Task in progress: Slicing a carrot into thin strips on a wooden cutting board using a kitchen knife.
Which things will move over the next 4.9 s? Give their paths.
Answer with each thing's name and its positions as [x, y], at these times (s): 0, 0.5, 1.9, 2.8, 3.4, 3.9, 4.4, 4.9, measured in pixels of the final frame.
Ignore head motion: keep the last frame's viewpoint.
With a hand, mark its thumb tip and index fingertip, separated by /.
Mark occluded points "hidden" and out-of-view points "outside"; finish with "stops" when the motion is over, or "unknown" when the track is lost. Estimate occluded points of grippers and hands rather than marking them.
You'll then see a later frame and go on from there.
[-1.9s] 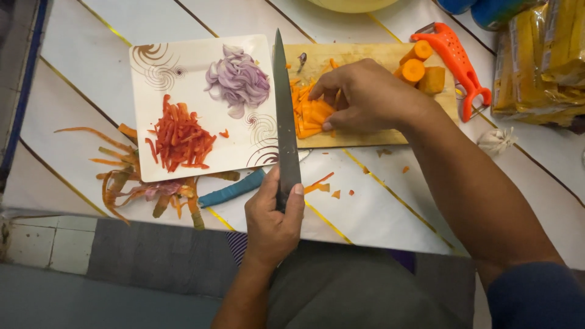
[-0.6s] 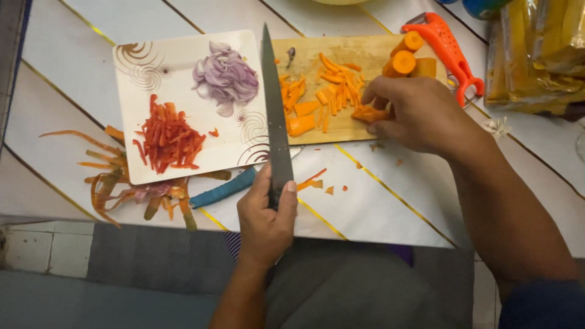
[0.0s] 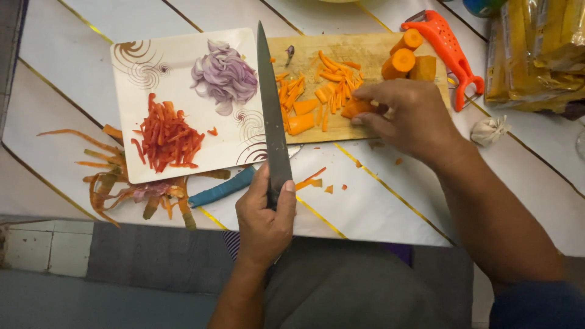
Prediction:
larger stack of carrot slices: [358, 109] [348, 117] hidden [384, 118] stops
smaller stack of carrot slices: [300, 122] [300, 122] [300, 122] [300, 122] [300, 122] [294, 124] [300, 124] [323, 112]
pile of thin carrot strips: [338, 80] [338, 80] [338, 80] [321, 80] [329, 75] [335, 71] stops
right hand: [360, 116]/[357, 94] [351, 114]/[340, 101] [344, 98]/[343, 82] [326, 105]/[324, 95] [318, 101]/[312, 100] [299, 121]/[297, 112] [299, 135]/[296, 120] [323, 119]/[326, 111]

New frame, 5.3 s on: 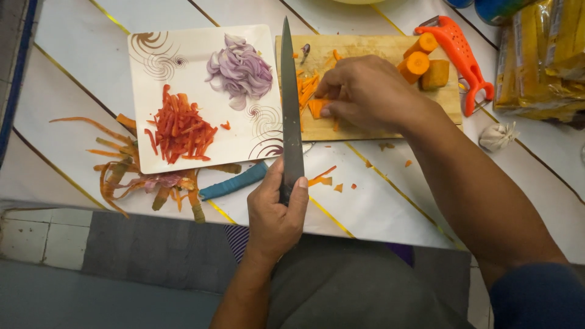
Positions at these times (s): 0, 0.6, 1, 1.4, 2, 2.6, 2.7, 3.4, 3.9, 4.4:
large kitchen knife: [291, 113] [290, 112] [300, 117] [366, 133] [362, 124] [368, 121] [364, 119] [361, 126] [327, 124] [277, 138]
smaller stack of carrot slices: [319, 108] [318, 111] [383, 62] [415, 60] [414, 65] [406, 47] [403, 48] [388, 52] [373, 74] [342, 102]
pile of thin carrot strips: [352, 70] [352, 70] [352, 70] [352, 70] [352, 80] [339, 81] [337, 81] [315, 86] [309, 87] [309, 86]
left hand: [301, 180]/[295, 152] [301, 179]/[297, 154] [305, 180]/[299, 150] [355, 194]/[349, 148] [353, 171]/[343, 136] [356, 173]/[351, 135] [352, 168]/[345, 130] [351, 182]/[343, 145] [322, 176]/[312, 138] [278, 200]/[267, 159]
right hand: [321, 113]/[320, 98] [321, 114]/[323, 108] [379, 70]/[395, 54] [412, 68]/[424, 51] [411, 73]/[420, 57] [405, 57]/[410, 40] [402, 58]/[407, 42] [388, 60]/[391, 45] [374, 80]/[376, 68] [342, 107]/[344, 88]

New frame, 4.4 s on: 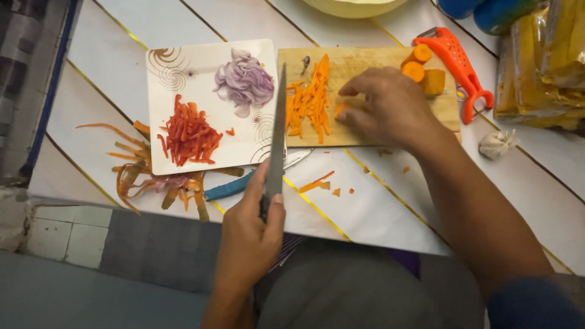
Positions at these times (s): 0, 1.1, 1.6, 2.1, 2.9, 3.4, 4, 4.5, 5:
large kitchen knife: [277, 142] [266, 138] [278, 137] [274, 144] [262, 145] [273, 138] [294, 138] [319, 150] [317, 154]
smaller stack of carrot slices: [341, 110] [357, 103] stops
left hand: [276, 199]/[267, 161] [266, 194]/[258, 158] [280, 195]/[269, 159] [277, 199]/[265, 164] [264, 199]/[252, 167] [274, 197]/[264, 160] [290, 200]/[282, 161] [308, 214]/[303, 171] [307, 213]/[302, 171]
right hand: [340, 114]/[343, 96] [385, 214]/[450, 220] unknown

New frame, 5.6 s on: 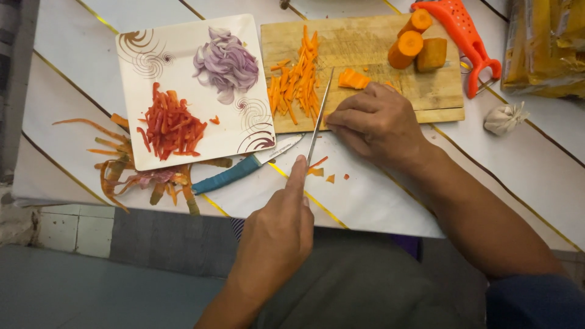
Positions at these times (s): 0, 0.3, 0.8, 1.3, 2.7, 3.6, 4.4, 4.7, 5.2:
large kitchen knife: [316, 133] [316, 133] [321, 136] [307, 130] [308, 116] [308, 106] [310, 116] [315, 118] [319, 112]
left hand: [305, 205]/[301, 160] [304, 204]/[304, 161] [306, 208]/[311, 164] [298, 199]/[298, 151] [294, 182]/[299, 137] [299, 172]/[298, 126] [302, 164]/[294, 127] [305, 169]/[307, 128] [313, 167]/[308, 122]
right hand: [327, 120]/[329, 120] [327, 121]/[330, 121] [330, 121]/[331, 123] [331, 120]/[330, 123] [321, 120]/[320, 111] [351, 86]/[352, 72] [356, 102]/[356, 61] [339, 105]/[340, 72] [348, 101]/[345, 75]

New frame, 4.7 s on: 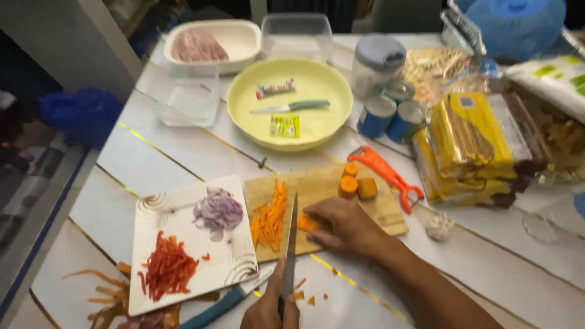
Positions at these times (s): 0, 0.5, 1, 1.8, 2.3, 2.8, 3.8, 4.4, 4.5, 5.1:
large kitchen knife: [291, 249] [293, 244] [288, 243] [286, 243] [294, 255] [287, 252] [295, 240] [294, 232] [292, 242] [298, 238]
smaller stack of carrot slices: [309, 223] [308, 224] [310, 227] [307, 228] [307, 226] [303, 228] [301, 227] [300, 228] [301, 229] [302, 233]
left hand: [287, 294]/[286, 257] [294, 292]/[286, 252] [290, 290]/[282, 250] [287, 290]/[281, 252] [297, 303]/[287, 262] [293, 298]/[281, 260] [300, 301]/[291, 261] [303, 296]/[290, 247] [294, 307]/[288, 258] [299, 304]/[293, 258]
right hand: [308, 236]/[305, 212] [314, 232]/[308, 214] [315, 236]/[304, 219] [304, 235]/[300, 224] [314, 230]/[307, 215] [310, 240]/[303, 223] [302, 236]/[300, 231] stops

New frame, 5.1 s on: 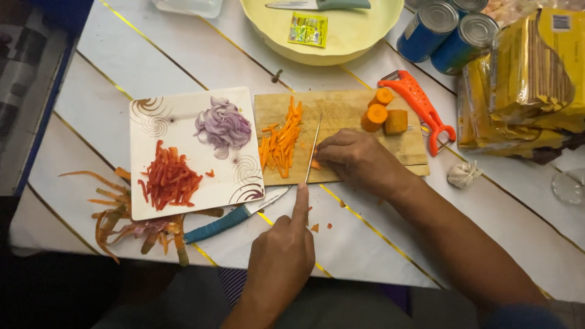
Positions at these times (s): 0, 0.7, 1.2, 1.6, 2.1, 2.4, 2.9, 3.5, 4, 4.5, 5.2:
left hand: [302, 232]/[302, 187] [297, 224]/[293, 180] [304, 232]/[305, 187] [300, 221]/[300, 177] [302, 230]/[303, 185] [306, 232]/[306, 187] [306, 217]/[307, 172] [303, 233]/[304, 188] [300, 220]/[298, 176] [304, 231]/[303, 186] [300, 224]/[295, 181]

